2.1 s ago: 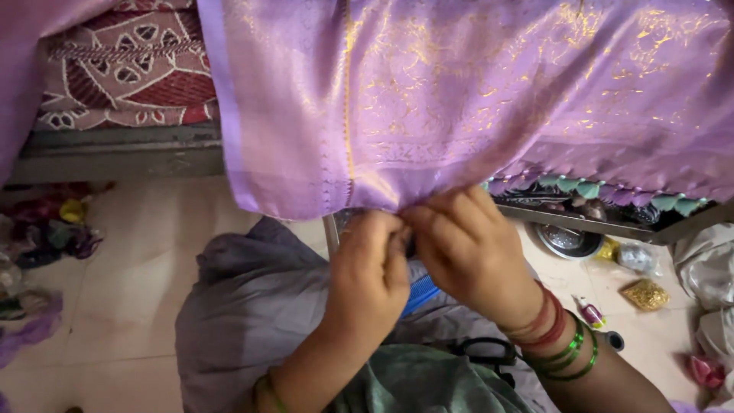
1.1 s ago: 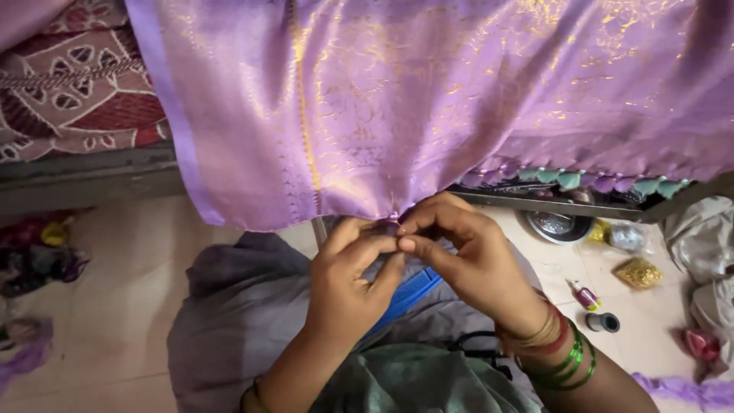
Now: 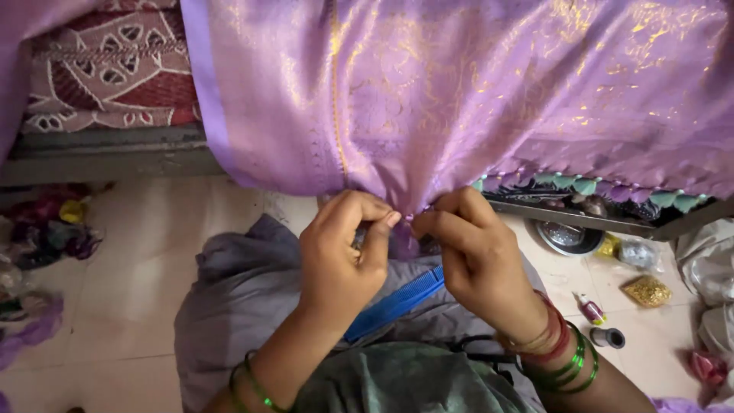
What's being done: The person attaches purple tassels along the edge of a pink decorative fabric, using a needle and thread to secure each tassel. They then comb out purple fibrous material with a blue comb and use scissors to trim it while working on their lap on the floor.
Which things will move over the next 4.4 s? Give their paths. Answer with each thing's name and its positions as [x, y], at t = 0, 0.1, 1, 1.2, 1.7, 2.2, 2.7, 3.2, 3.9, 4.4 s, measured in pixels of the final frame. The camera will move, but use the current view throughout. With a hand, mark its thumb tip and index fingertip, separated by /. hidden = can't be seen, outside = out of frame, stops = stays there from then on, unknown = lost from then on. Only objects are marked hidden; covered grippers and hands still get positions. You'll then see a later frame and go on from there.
pink fabric with gold pattern and tassels: [447, 98] [447, 96] [456, 93] [451, 93] [455, 97] [455, 97] [451, 102] [462, 91] stops
black-handled scissors: [473, 349] [473, 349] [473, 349] [473, 349] [473, 349] [473, 349] [473, 349] [505, 362] [535, 374] [520, 310]
short purple thread tuft on a needle: [404, 241] [407, 236] hidden hidden hidden [423, 242] [394, 244] [414, 229] [424, 218] hidden
left hand: [390, 213]/[383, 217] [388, 215]/[383, 218] [402, 228]/[404, 223] [397, 234]/[392, 228] [415, 245]/[409, 238] [410, 230]/[400, 232] [387, 226]/[379, 230] [408, 246]/[406, 243] [409, 220]/[411, 221] [403, 221]/[401, 227]
right hand: [446, 235]/[419, 225] [446, 233]/[423, 223] [425, 227]/[427, 208] [424, 234]/[409, 216] [439, 254]/[434, 232] [467, 225]/[475, 222] [449, 237]/[450, 234] [450, 319]/[436, 302] [568, 409]/[555, 384] [555, 365]/[548, 349]

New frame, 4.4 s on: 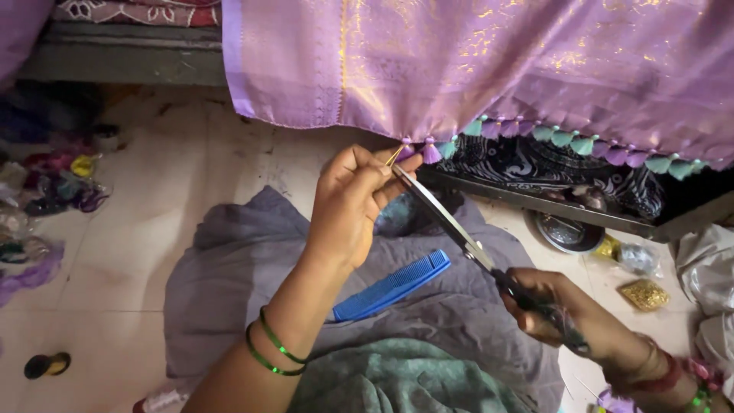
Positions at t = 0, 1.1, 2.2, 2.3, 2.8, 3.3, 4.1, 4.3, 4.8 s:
pink fabric with gold pattern and tassels: [464, 67] [464, 67] [464, 67] [464, 67] [464, 67] [462, 69] [444, 74] stops
black-handled scissors: [493, 271] [501, 191] [445, 318] [441, 327] stops
short purple thread tuft on a needle: hidden [396, 180] [369, 195] [375, 198] [427, 190] [440, 192] [465, 194] [439, 250] [480, 236]
left hand: [380, 166]/[377, 171] [388, 165]/[398, 163] [347, 168]/[362, 169] [351, 167]/[367, 170] [353, 167]/[339, 135] [348, 136]/[358, 134] [395, 185]/[399, 169] [420, 221]/[427, 203] [393, 267]/[391, 259]
right hand: [524, 328]/[520, 319] [521, 254]/[537, 211] [474, 339]/[458, 314] [438, 296]/[429, 270] [426, 217]/[420, 197] [678, 164]/[665, 155] [499, 214]/[493, 204] [464, 221]/[452, 215] [527, 227]/[522, 218]

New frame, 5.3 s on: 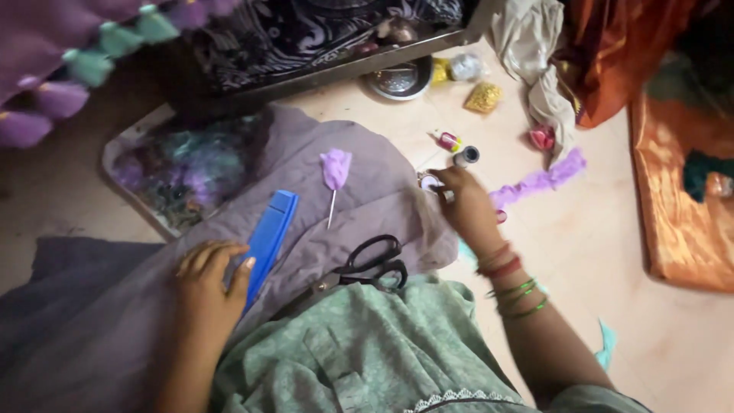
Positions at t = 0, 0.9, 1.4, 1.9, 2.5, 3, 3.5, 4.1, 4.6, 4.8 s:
blue comb: [267, 243] [267, 243] [267, 243] [267, 243] [267, 243] [191, 321] [464, 168] [442, 126] [411, 109] [319, 167]
short purple thread tuft on a needle: [335, 169] [335, 169] [335, 169] [331, 166] outside outside stops
long purple thread bundle on a needle: [539, 180] [556, 148] [287, 272] outside outside hidden [102, 325] [328, 188] [311, 201] [313, 200]
left hand: [249, 262]/[242, 251] [203, 274]/[195, 265] [260, 300]/[264, 284] outside outside unknown
right hand: [435, 190]/[430, 174] [556, 144]/[558, 144] [303, 267]/[285, 259] [331, 216]/[314, 217] [74, 367]/[60, 366] [281, 242]/[241, 238] [437, 184]/[425, 175] [452, 160]/[438, 159] [417, 152]/[419, 141] [405, 175]/[403, 159]

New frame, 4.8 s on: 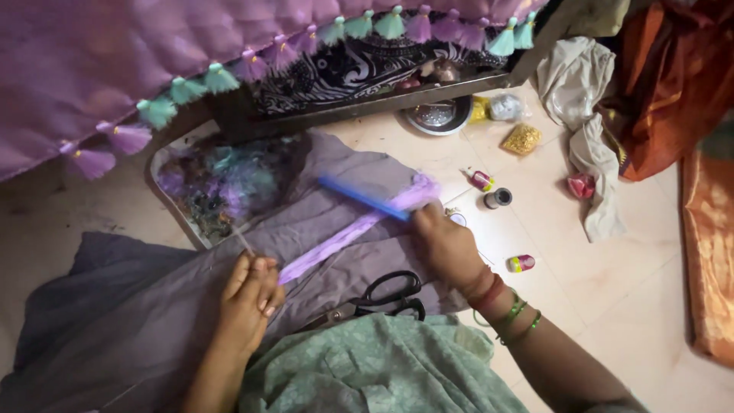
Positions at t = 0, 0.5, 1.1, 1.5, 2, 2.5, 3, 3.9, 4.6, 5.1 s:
blue comb: [367, 200] [438, 158] [471, 152] [487, 137] [428, 159] [372, 190] [461, 156] [447, 216] [441, 193] [462, 156]
long purple thread bundle on a needle: [356, 229] [365, 231] [350, 231] [337, 233] [338, 231] [324, 237] [340, 240] [327, 248] [333, 235] [357, 243]
left hand: [258, 262]/[270, 267] [274, 273]/[280, 279] [248, 268]/[257, 272] [219, 265]/[231, 270] [225, 266]/[235, 271] [207, 270]/[218, 275] [233, 279]/[242, 283] [227, 276]/[242, 278] [227, 282]/[233, 267] [248, 286]/[259, 284]
right hand: [448, 216]/[448, 200] [450, 199]/[452, 192] [475, 193]/[472, 194] [483, 188]/[479, 186] [442, 206]/[444, 199] [444, 224]/[442, 208] [465, 199]/[466, 195] [355, 261]/[348, 222] [448, 198]/[452, 185] [470, 202]/[471, 192]

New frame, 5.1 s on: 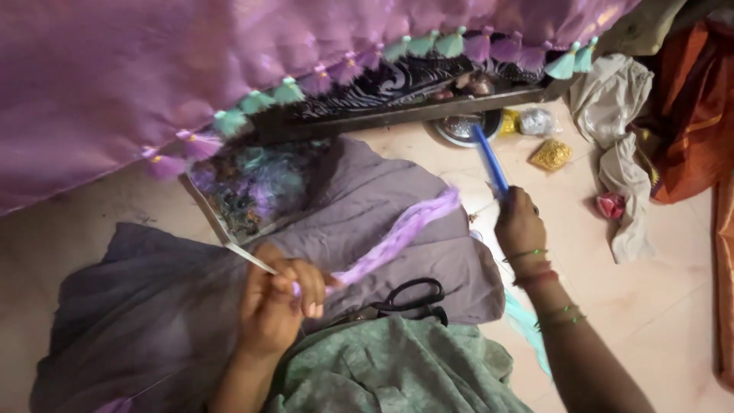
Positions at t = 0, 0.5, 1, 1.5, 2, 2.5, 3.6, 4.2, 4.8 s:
blue comb: [491, 163] [514, 150] [392, 216] [472, 160] [500, 147] [497, 165] [403, 213] [507, 153] [415, 175]
long purple thread bundle on a needle: [388, 244] [396, 234] [386, 243] [373, 245] [374, 244] [372, 243] [369, 242] [368, 242] [355, 244]
left hand: [282, 280]/[291, 279] [319, 249]/[312, 256] [301, 261]/[296, 264] [273, 256]/[268, 264] [268, 254]/[266, 262] [265, 252]/[263, 262] stops
right hand: [495, 210]/[496, 199] [495, 193]/[496, 196] [465, 221]/[465, 215] [496, 201]/[494, 195] [489, 194]/[494, 192] [494, 211]/[487, 197] [476, 236]/[471, 213] [497, 206]/[498, 201] [465, 214]/[466, 203]

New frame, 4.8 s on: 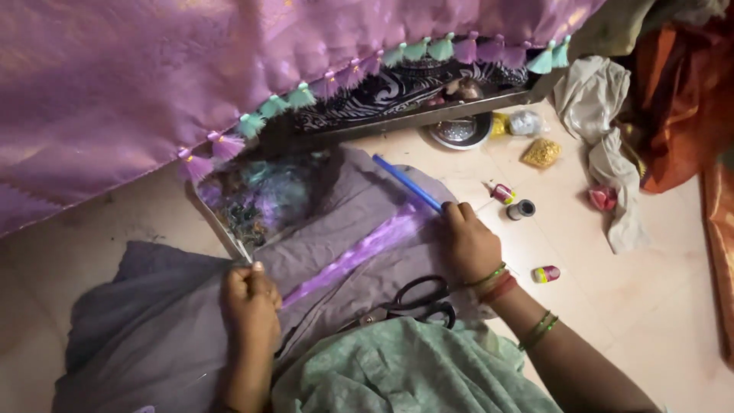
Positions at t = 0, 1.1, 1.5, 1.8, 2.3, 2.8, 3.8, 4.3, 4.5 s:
blue comb: [409, 185] [480, 182] [409, 199] [405, 219] [451, 203] [524, 193] [529, 186] [516, 182] [454, 199]
right hand: [460, 220]/[460, 209] [486, 225]/[487, 213] [477, 228]/[472, 213] [476, 241]/[470, 227] [475, 241]/[484, 230] [509, 218]/[500, 224] [526, 226]/[524, 225] [507, 223]/[512, 218] [492, 235]/[488, 229]

